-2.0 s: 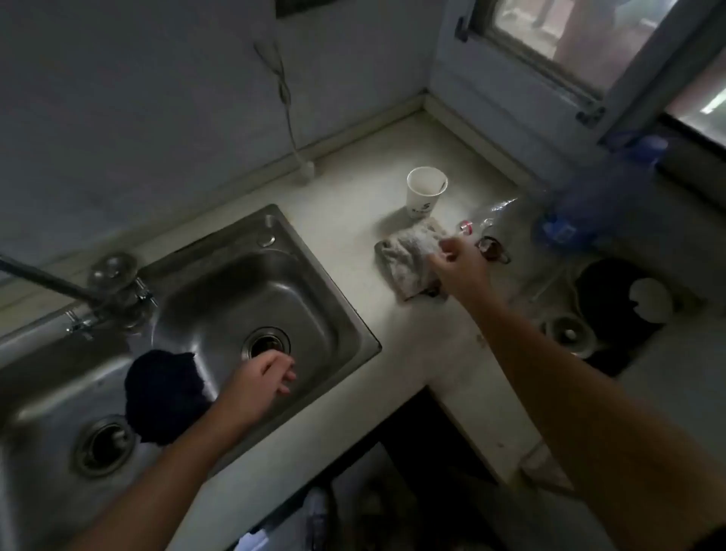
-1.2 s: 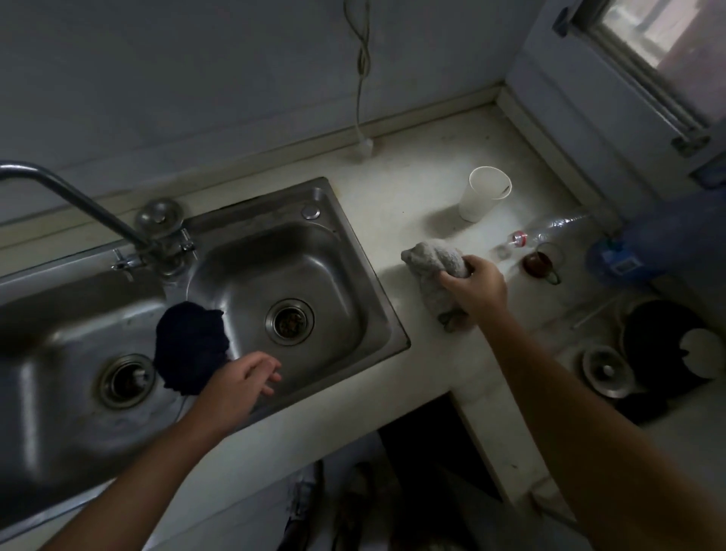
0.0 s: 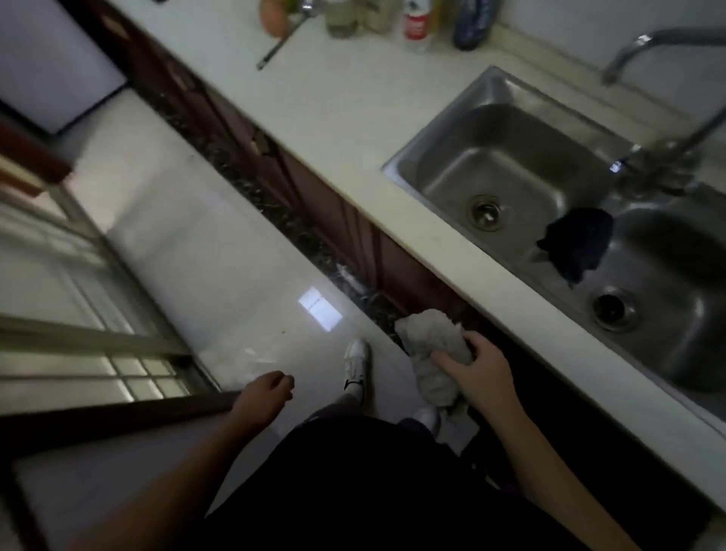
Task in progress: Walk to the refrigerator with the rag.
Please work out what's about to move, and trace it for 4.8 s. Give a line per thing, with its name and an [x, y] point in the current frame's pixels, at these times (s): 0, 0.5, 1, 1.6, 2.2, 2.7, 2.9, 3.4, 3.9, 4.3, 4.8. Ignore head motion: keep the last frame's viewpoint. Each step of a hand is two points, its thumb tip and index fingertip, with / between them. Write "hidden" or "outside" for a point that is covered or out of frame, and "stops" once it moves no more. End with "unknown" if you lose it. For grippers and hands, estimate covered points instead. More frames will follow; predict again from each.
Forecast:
gray rag: [433, 353] [258, 308] [216, 228] [99, 140] [57, 75] outside outside outside outside outside outside
left hand: [293, 376]/[292, 397] [161, 421]/[173, 427] [125, 353]/[139, 355] [71, 278]/[85, 280] [7, 165]/[17, 167] outside outside outside outside outside outside
right hand: [433, 353]/[443, 347] [261, 303]/[271, 295] [215, 225]/[226, 218] [101, 139]/[107, 134] [55, 71]/[68, 69] outside/[4, 25] outside outside outside outside outside

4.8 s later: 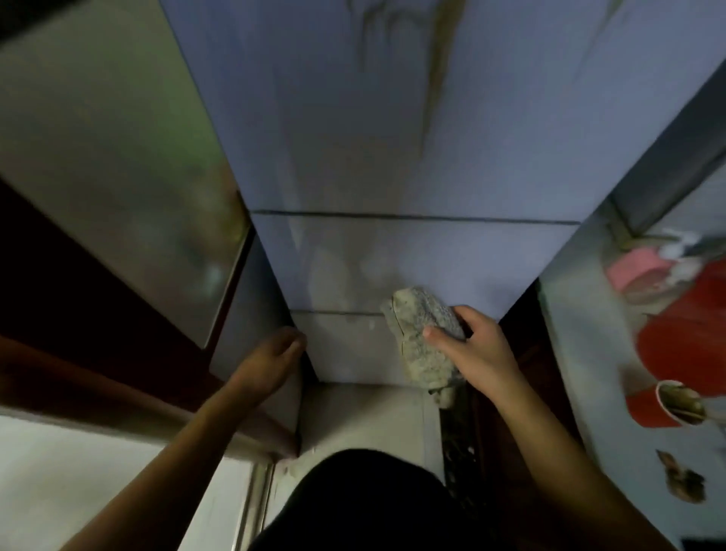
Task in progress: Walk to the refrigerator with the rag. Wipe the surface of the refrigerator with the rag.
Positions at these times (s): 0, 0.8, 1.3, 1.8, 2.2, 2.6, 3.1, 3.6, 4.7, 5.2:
gray rag: [424, 339] hidden hidden hidden hidden hidden outside outside outside outside

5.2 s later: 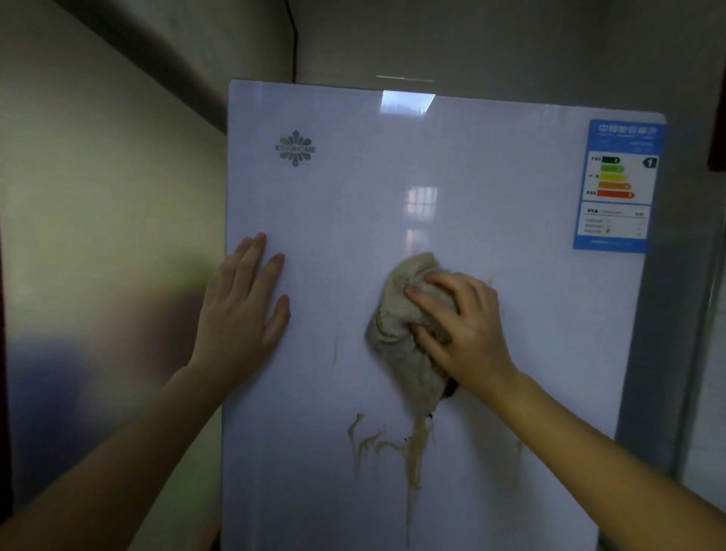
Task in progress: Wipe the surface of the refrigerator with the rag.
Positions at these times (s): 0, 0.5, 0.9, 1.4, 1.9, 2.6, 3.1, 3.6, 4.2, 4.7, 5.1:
gray rag: [408, 329] [407, 350] [443, 338] [466, 341] [477, 361] [493, 388] [431, 374] [350, 407] [390, 419] [384, 495] [355, 475]
left hand: [281, 294]/[270, 255] [282, 295]/[272, 255] [311, 305]/[302, 261] [331, 303]/[323, 262] [331, 302]/[322, 262] [330, 305]/[322, 262] [286, 333]/[276, 299] [280, 347]/[274, 311] [281, 349]/[273, 312] [256, 411]/[238, 377] [248, 450]/[222, 412]
right hand: [415, 316]/[414, 285] [410, 338]/[403, 308] [449, 327]/[446, 293] [470, 329]/[469, 294] [481, 349]/[479, 317] [501, 378]/[502, 344] [439, 355]/[435, 324] [354, 388]/[336, 366] [398, 403]/[387, 375] [384, 481]/[374, 455] [357, 459]/[350, 432]

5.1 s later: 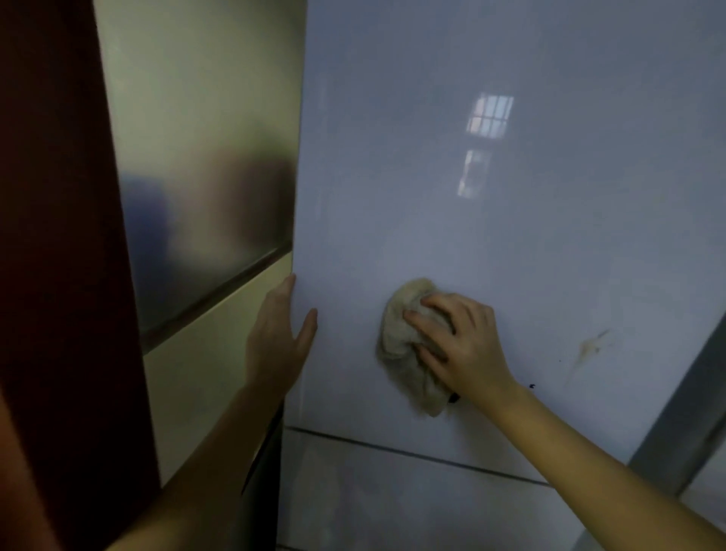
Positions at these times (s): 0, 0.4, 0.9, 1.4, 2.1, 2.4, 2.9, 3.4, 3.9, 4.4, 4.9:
gray rag: [413, 345] [434, 344] [480, 375] [461, 389] [466, 389] [450, 392] [427, 380] [460, 343] [486, 374] [499, 393] [546, 408]
left hand: [313, 311]/[290, 276] [312, 312]/[289, 279] [313, 317]/[289, 280] [313, 318]/[288, 280] [309, 338]/[290, 314] [309, 342]/[292, 322] [310, 341]/[292, 322] [312, 314]/[291, 291] [313, 314]/[294, 293] [318, 315]/[295, 299] [320, 316]/[292, 301]
right hand: [415, 333]/[412, 307] [444, 330]/[441, 302] [491, 362]/[495, 336] [470, 378]/[471, 350] [476, 375]/[480, 350] [459, 383]/[462, 356] [438, 372]/[441, 345] [473, 334]/[479, 308] [498, 361]/[506, 336] [508, 386]/[505, 358] [546, 397]/[541, 370]

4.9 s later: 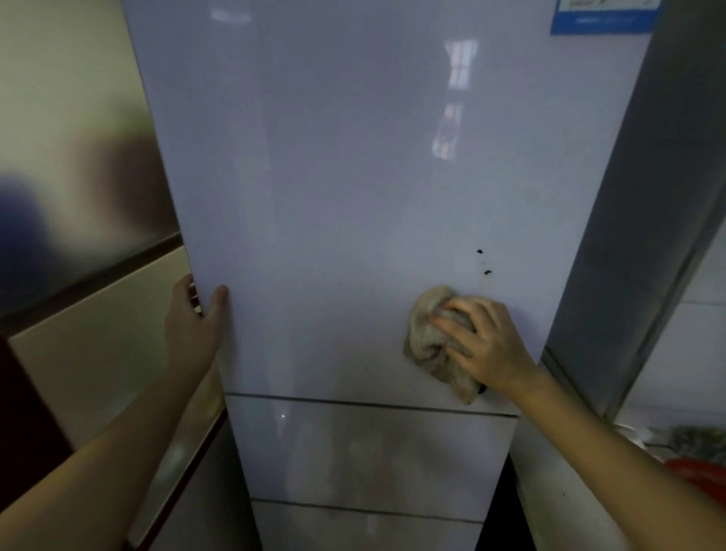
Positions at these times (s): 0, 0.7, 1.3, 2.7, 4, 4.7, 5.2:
gray rag: [439, 342] [477, 310] [453, 258] [444, 219] [346, 420] [279, 362] [325, 376]
left hand: [222, 286]/[199, 276] [223, 287]/[199, 276] [225, 286]/[202, 275] [224, 287]/[202, 276] [227, 353]/[222, 340] stops
right hand: [441, 332]/[433, 308] [479, 301]/[474, 274] [458, 247]/[459, 215] [454, 205]/[451, 166] [350, 408]/[337, 392] [287, 354]/[279, 331] [332, 366]/[324, 346]

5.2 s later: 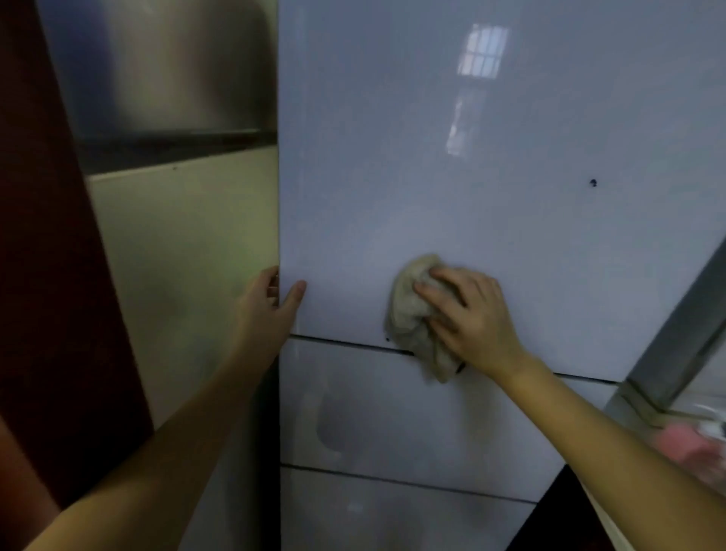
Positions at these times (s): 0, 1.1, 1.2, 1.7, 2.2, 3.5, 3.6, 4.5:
gray rag: [420, 316] [548, 268] [575, 257] [617, 276] [526, 260] [440, 321] [463, 303] [602, 41]
left hand: [301, 281]/[290, 270] [392, 202]/[366, 155] [389, 201]/[366, 155] [371, 206]/[358, 167] [340, 239]/[326, 200] [338, 256]/[329, 221] [339, 253]/[328, 219] [410, 77]/[386, 55]
right hand: [428, 305]/[422, 280] [558, 258]/[570, 223] [593, 244]/[606, 209] [627, 268]/[660, 233] [538, 249]/[560, 211] [446, 289]/[445, 257] [466, 271]/[467, 240] outside

